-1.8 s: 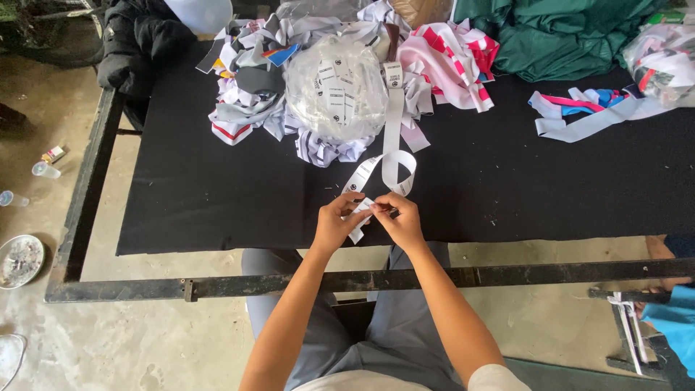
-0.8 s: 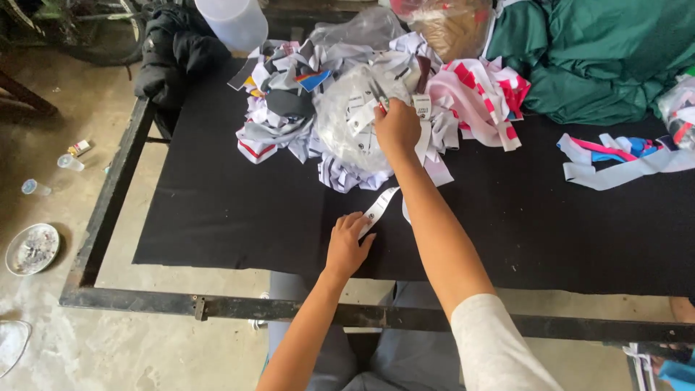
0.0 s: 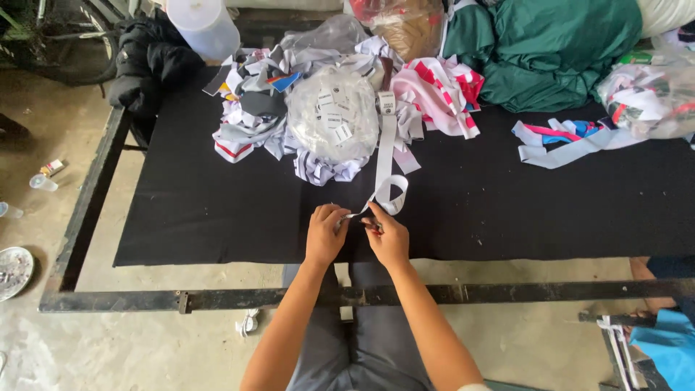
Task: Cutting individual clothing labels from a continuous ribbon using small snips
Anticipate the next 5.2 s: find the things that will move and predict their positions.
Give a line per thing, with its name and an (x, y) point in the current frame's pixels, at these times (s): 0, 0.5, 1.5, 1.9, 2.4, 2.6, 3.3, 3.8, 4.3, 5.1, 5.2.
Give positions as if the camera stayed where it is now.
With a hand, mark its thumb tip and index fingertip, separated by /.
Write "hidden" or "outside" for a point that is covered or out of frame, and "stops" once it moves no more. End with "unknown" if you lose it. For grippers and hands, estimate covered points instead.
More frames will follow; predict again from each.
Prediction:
white printed label ribbon: (387, 191) (388, 192) (388, 199) (385, 202) (384, 200) (382, 201) (387, 200) (380, 209) (393, 217) (385, 225) (378, 229)
small red-handled snips: (371, 225) (372, 228) (394, 228) (401, 221) (402, 220) (401, 223) (425, 227) (433, 228) (449, 234) (414, 243) (412, 247)
left hand: (347, 217)/(349, 213) (358, 220)/(363, 218) (354, 224)/(354, 224) (346, 214)/(347, 226) (338, 210)/(338, 203) (330, 206)/(332, 203) (318, 209)/(319, 206) (298, 210)/(294, 208) (291, 213)/(285, 212) (344, 217)/(345, 217) (354, 224)/(356, 224)
right hand: (365, 218)/(367, 204) (363, 224)/(361, 209) (381, 218)/(395, 197) (385, 213)/(402, 194) (388, 211)/(405, 192) (388, 213)/(400, 194) (417, 213)/(411, 200) (427, 212)/(426, 206) (452, 216)/(455, 210) (390, 242)/(395, 237) (381, 245)/(383, 244)

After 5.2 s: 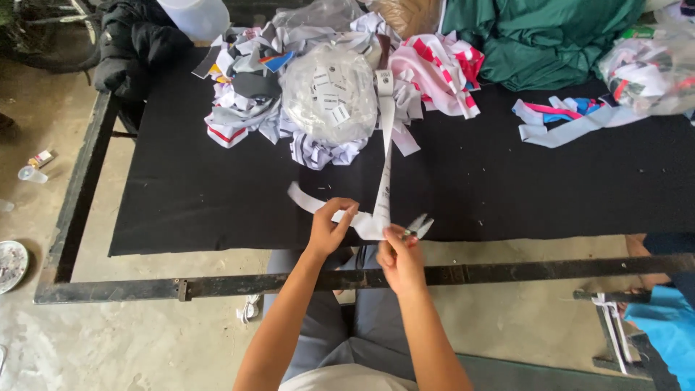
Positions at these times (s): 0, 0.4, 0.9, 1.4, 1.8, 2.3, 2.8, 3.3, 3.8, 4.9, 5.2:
white printed label ribbon: (381, 212) (379, 212) (369, 225) (366, 256) (376, 189) (380, 169) (378, 160) (380, 163) (377, 163) (375, 168) (379, 173)
small red-handled snips: (416, 229) (388, 234) (389, 257) (402, 210) (411, 177) (421, 141) (354, 209) (412, 188) (364, 216) (372, 208) (408, 196)
left hand: (357, 208)/(358, 207) (347, 202)/(363, 207) (341, 199)/(363, 211) (338, 198)/(366, 213) (354, 213)/(370, 210) (335, 188)/(338, 195) (334, 191)/(333, 187) (334, 192)/(329, 184) (359, 212)/(354, 195) (342, 196)/(341, 197) (337, 194)/(333, 195)
right hand: (385, 228)/(386, 227) (374, 240)/(366, 234) (357, 257)/(356, 271) (355, 325)/(352, 331) (391, 154)/(400, 174) (411, 145)/(419, 153) (342, 209)/(336, 189) (384, 181)/(382, 181) (351, 210)/(347, 190) (362, 209)/(366, 178) (390, 196)/(402, 167)

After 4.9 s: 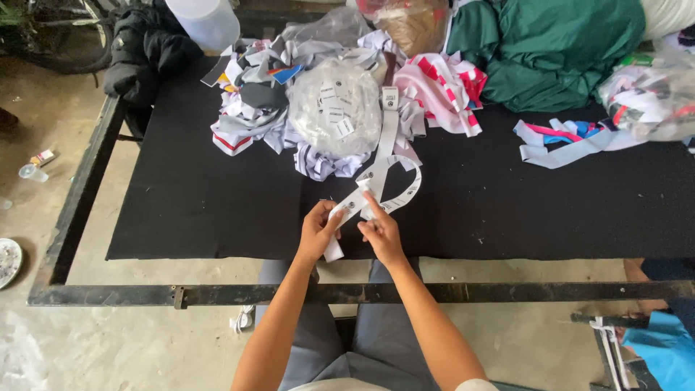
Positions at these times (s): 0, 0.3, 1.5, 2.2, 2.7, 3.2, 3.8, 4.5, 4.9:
small red-handled snips: (371, 223) (407, 212) (376, 223) (369, 225) (370, 225) (368, 214) (357, 212) stops
left hand: (342, 210)/(341, 210) (338, 207)/(333, 207) (287, 195)/(288, 191) (302, 204)/(298, 192) (341, 213)/(344, 211) (342, 211)/(343, 208) (340, 211)/(343, 214) (343, 210)/(346, 217) (345, 210)/(348, 216)
right hand: (361, 222)/(367, 192) (390, 210)/(403, 183) (363, 219)/(359, 215) (360, 221)/(354, 213) (359, 218)/(358, 208) (363, 215)/(358, 204) (360, 219)/(354, 211) stops

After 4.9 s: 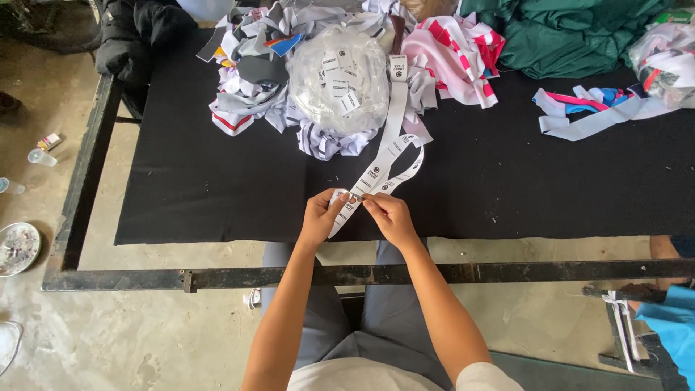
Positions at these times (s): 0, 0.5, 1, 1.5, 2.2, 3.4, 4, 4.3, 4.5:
white printed label ribbon: (376, 173) (376, 173) (376, 173) (376, 173) (375, 172) (373, 177) (376, 198) (380, 197) (383, 195)
small red-handled snips: (359, 197) (359, 196) (368, 194) (367, 191) (367, 208) (372, 213) (406, 195) (416, 195) (429, 186)
left hand: (350, 192)/(353, 198) (349, 192)/(353, 198) (351, 195)/(351, 201) (346, 191)/(355, 204) (357, 203)/(362, 196) (314, 182)/(319, 183) (303, 180)/(307, 179) (311, 180)/(313, 178) (315, 181)/(316, 179)
right hand: (365, 200)/(357, 196) (366, 201)/(359, 197) (370, 196)/(362, 193) (371, 196)/(364, 191) (356, 214)/(362, 217) (356, 216)/(360, 216) (390, 188)/(391, 192) (402, 183)/(402, 187) (415, 181)/(413, 183)

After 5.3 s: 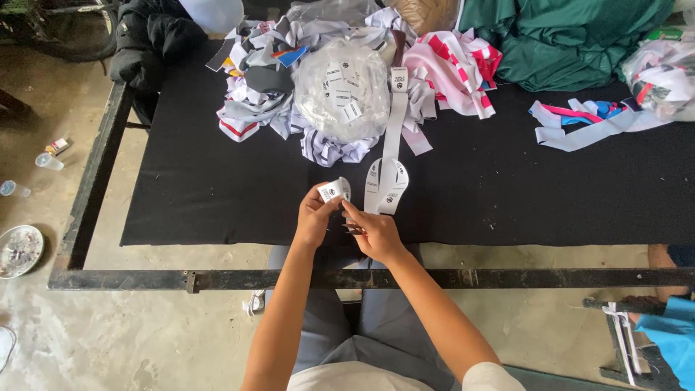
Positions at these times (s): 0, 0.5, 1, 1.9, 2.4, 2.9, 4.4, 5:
small red-handled snips: (354, 228) (362, 228) (365, 226) (350, 245) (350, 227) (374, 218) hidden (429, 200)
left hand: (338, 198)/(332, 184) (342, 194)/(349, 193) (348, 200)/(348, 210) (334, 192)/(341, 195) (326, 187)/(331, 189) (324, 186)/(331, 186) (346, 207)/(351, 200) (306, 201)/(305, 188)
right hand: (352, 223)/(341, 203) (357, 221)/(351, 204) (360, 217)/(354, 205) (354, 228)/(340, 216) (350, 220)/(337, 210) (368, 208)/(356, 196) (364, 210)/(364, 181) (422, 193)/(439, 174)

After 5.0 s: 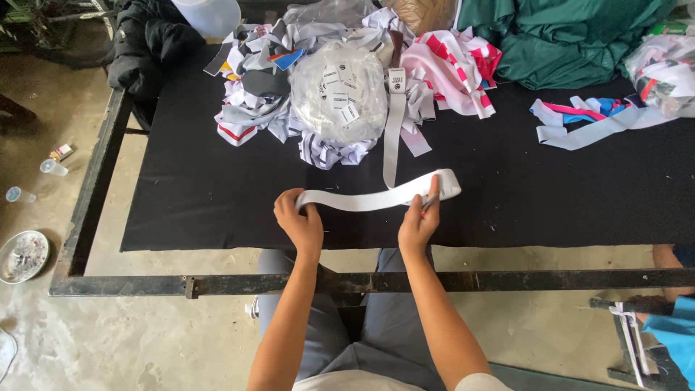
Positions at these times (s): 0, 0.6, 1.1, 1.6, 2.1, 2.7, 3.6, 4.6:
white printed label ribbon: (391, 197) (398, 203) (395, 194) (411, 194) (392, 184) (365, 185) stops
small red-handled snips: (427, 203) (445, 205) (450, 205) (462, 207) (464, 206) (367, 225) (384, 209) (387, 184)
left hand: (302, 205)/(302, 193) (305, 206)/(306, 194) (301, 205)/(304, 201) (348, 219)/(352, 224) (325, 209)/(337, 219) (338, 200)/(339, 197) (289, 195)/(268, 200) (334, 184)/(328, 179)
right hand: (420, 196)/(436, 176) (433, 203)/(434, 184) (437, 203)/(438, 187) (452, 206)/(445, 207) (447, 205)/(448, 199) (358, 220)/(356, 216) (383, 216)/(388, 198) (392, 184)/(387, 179)

